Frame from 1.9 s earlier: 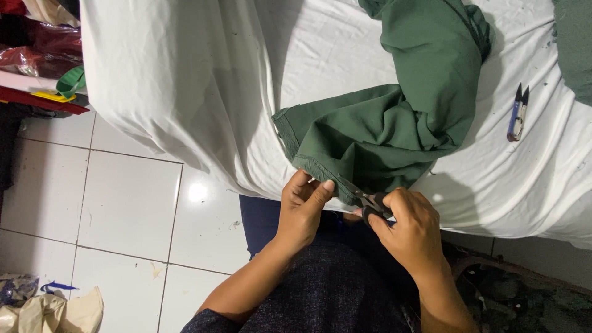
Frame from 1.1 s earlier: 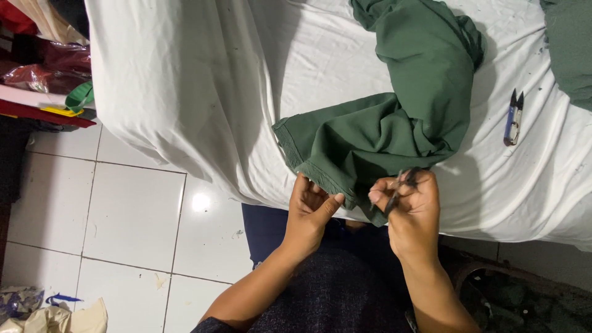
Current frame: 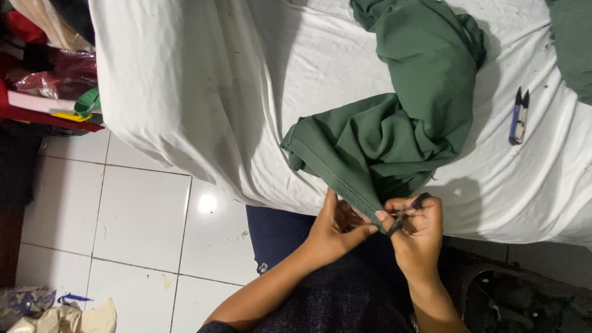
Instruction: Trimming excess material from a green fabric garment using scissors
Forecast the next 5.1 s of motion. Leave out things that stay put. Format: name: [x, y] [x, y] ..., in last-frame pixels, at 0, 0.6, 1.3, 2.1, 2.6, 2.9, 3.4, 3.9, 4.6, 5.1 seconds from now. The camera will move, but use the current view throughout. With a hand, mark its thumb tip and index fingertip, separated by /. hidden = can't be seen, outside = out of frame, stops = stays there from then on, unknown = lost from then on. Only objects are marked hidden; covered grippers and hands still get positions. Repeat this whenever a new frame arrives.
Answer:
black-handled scissors: [403, 213] [407, 222] [368, 205] [367, 203] [369, 204] [366, 205] stops
left hand: [375, 229]/[358, 184] [327, 177]/[315, 186] [334, 186]/[329, 172] [333, 189]/[327, 170] [332, 189]/[326, 171] [327, 179]/[325, 164] [332, 181]/[329, 166] [328, 181]/[325, 176] [331, 187]/[326, 175] [330, 189]/[327, 175]
right hand: [382, 214]/[410, 206] [388, 229]/[407, 204] [368, 225]/[386, 207] [368, 222]/[384, 207] [370, 219]/[387, 208] [367, 225]/[384, 212] [363, 221]/[382, 208] [367, 228]/[382, 212] [365, 224]/[381, 209] [363, 221]/[382, 210]

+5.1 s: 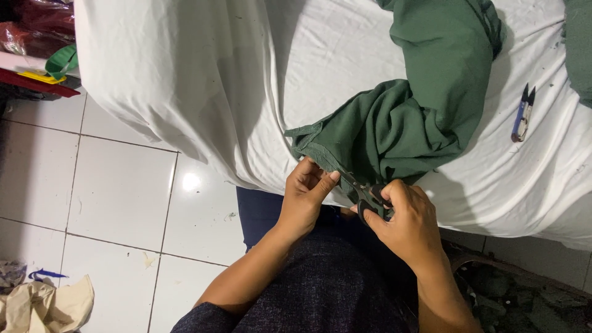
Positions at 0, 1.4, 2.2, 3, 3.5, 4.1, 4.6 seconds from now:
left hand: [331, 176]/[328, 162] [331, 171]/[332, 156] [331, 173]/[332, 156] [332, 180]/[336, 170] [340, 177]/[335, 152] [328, 166]/[326, 160] [333, 171]/[328, 167]

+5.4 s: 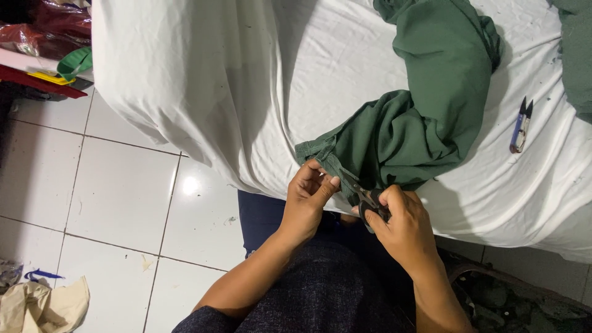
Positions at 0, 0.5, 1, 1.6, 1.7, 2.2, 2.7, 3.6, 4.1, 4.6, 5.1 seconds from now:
left hand: [335, 179]/[331, 172] [330, 172]/[331, 170] [333, 173]/[334, 174] [331, 174]/[334, 170] [325, 169]/[332, 167] [328, 169]/[335, 169] [327, 168]/[333, 166] [330, 173]/[336, 172] [326, 168]/[333, 167] [329, 171]/[335, 167] [337, 177]/[342, 170]
right hand: [365, 210]/[382, 205] [356, 216]/[385, 209] [358, 214]/[384, 205] [361, 211]/[384, 208] [362, 210]/[385, 208] [356, 215]/[384, 207] [354, 215]/[383, 208] [358, 211]/[382, 208] [358, 218]/[384, 210] [355, 216]/[385, 209] [354, 221]/[384, 217]

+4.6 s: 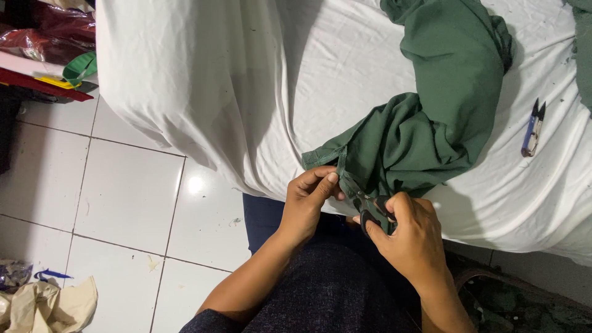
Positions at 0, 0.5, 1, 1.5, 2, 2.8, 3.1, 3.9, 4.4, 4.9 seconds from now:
black-handled scissors: [366, 203] [367, 205] [367, 207] [364, 209] [372, 206] [366, 208] [365, 208] [395, 204] [369, 169] [381, 172]
left hand: [335, 177]/[341, 172] [343, 183]/[348, 176] [344, 183]/[348, 178] [350, 187]/[353, 180] [349, 185]/[349, 181] [350, 187]/[351, 182] [351, 187]/[350, 182] [346, 184]/[347, 180] [338, 185]/[340, 183] [337, 184]/[339, 182]
right hand: [361, 221]/[392, 214] [360, 227]/[391, 223] [356, 226]/[390, 225] [354, 227]/[386, 229] [365, 226]/[395, 224] [355, 225]/[384, 226] [351, 226]/[380, 228] [377, 218]/[389, 219] [354, 176]/[381, 180] [368, 178]/[394, 183]

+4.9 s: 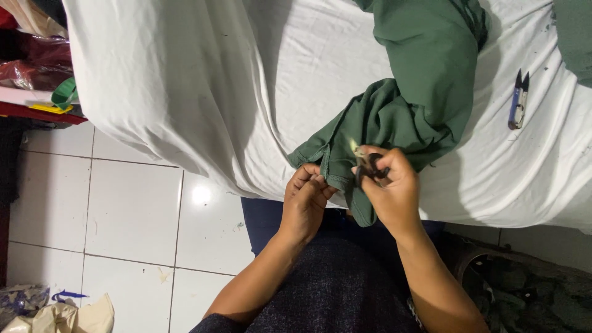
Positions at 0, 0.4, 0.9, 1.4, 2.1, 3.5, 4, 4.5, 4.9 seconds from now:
black-handled scissors: [362, 161] [367, 159] [354, 200] [352, 199] [359, 199] [368, 199] [359, 203] stops
left hand: [322, 178]/[324, 175] [318, 175]/[321, 173] [327, 171]/[329, 166] [333, 173]/[336, 171] [328, 174]/[331, 177] [329, 173]/[335, 172] [332, 175]/[333, 174] stops
right hand: [350, 168]/[375, 170] [358, 169]/[377, 175] [343, 218]/[367, 221] [347, 217]/[370, 216] [362, 217]/[384, 212] [361, 219]/[390, 209] [352, 220]/[383, 217] stops

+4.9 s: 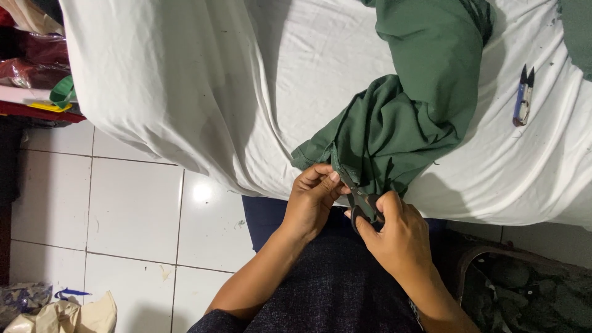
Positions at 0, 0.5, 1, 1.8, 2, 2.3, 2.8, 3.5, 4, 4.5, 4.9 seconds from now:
black-handled scissors: [358, 200] [357, 197] [356, 198] [380, 190] [389, 185] [354, 170] [399, 183] [390, 178] [396, 184] [394, 181] [397, 180]
left hand: [337, 176]/[334, 173] [338, 176]/[336, 173] [337, 176]/[335, 173] [338, 177]/[341, 168] [340, 180]/[343, 167] [349, 186]/[350, 168] [343, 186]/[341, 163] [334, 186]/[334, 177] [331, 180]/[333, 180] [347, 184]/[343, 172] [356, 192]/[346, 175]
right hand: [355, 215]/[382, 215] [357, 216]/[382, 215] [347, 216]/[374, 217] [365, 210]/[375, 203] [370, 193]/[394, 199] [354, 175]/[374, 175] [380, 194]/[400, 200] [371, 192]/[388, 198] [378, 195]/[396, 204] [374, 192]/[392, 199] [378, 190]/[396, 197]

